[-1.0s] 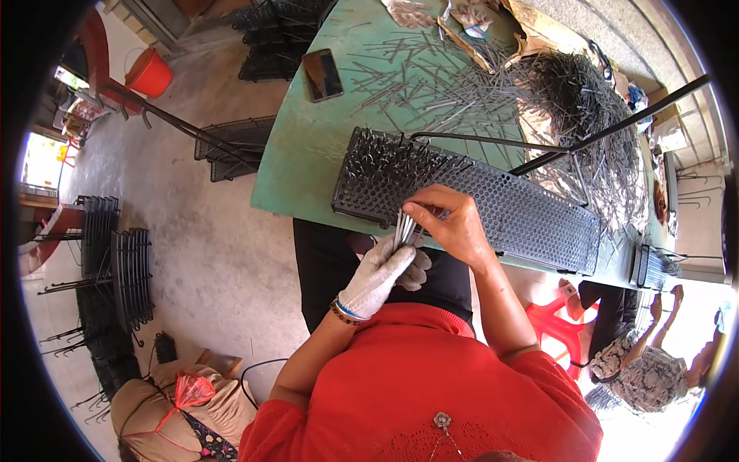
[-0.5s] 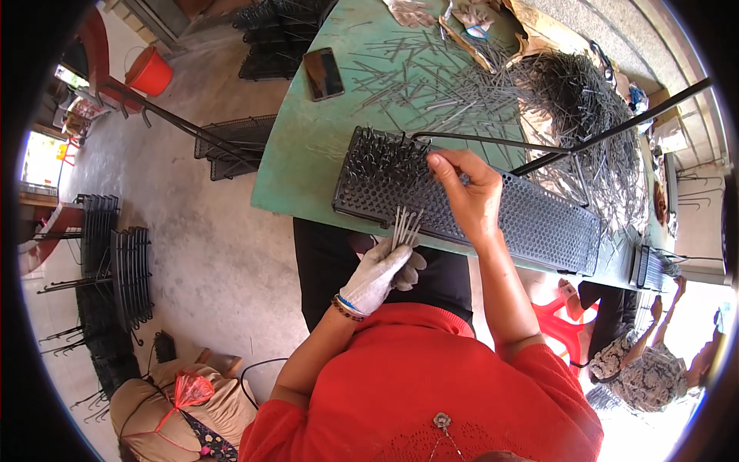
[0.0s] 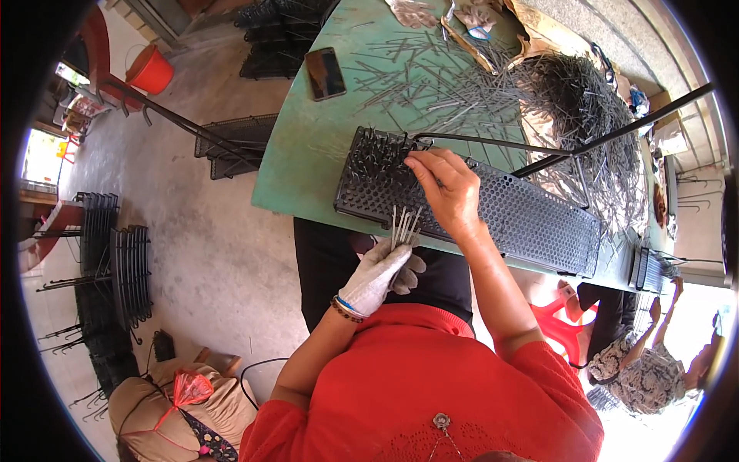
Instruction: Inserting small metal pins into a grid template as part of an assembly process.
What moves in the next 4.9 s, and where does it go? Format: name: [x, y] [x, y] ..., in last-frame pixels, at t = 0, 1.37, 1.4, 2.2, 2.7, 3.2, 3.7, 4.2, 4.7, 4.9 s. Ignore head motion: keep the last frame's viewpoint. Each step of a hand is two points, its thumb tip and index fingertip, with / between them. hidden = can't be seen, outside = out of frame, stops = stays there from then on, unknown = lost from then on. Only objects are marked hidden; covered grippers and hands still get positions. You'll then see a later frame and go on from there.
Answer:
right hand: [414, 163]/[416, 154] [439, 162]/[441, 159] [439, 162]/[441, 159] [418, 171]/[421, 163] [425, 173]/[429, 167] [430, 177]/[434, 171] [422, 179]/[425, 172] [414, 180]/[418, 174] [413, 187]/[416, 178] [412, 185]/[416, 172]

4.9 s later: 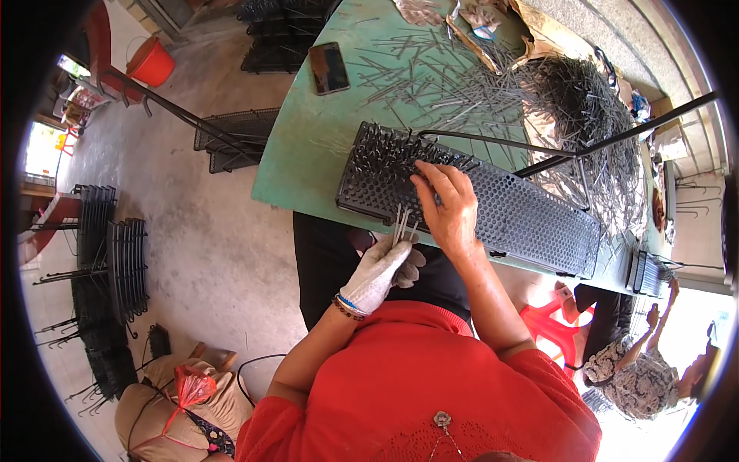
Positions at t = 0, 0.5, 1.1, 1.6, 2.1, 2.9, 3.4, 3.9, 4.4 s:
bundle of thin metal pins: [402, 225] [396, 220] [385, 224] [367, 221] [369, 222] [362, 221] [380, 220] hidden hidden
left hand: [405, 242]/[415, 242] [396, 240]/[409, 238] [384, 244]/[400, 238] [369, 239]/[386, 242] [371, 239]/[387, 235] [365, 238]/[383, 231] [382, 246]/[400, 243] [371, 241]/[387, 237] [369, 241]/[382, 237]
right hand: [416, 181]/[421, 168] [419, 191]/[421, 175] [398, 199]/[394, 199] [374, 150]/[375, 141] [361, 165]/[362, 151] [370, 197]/[370, 181] [378, 215]/[376, 216] [389, 165]/[388, 158] [382, 164]/[384, 156]

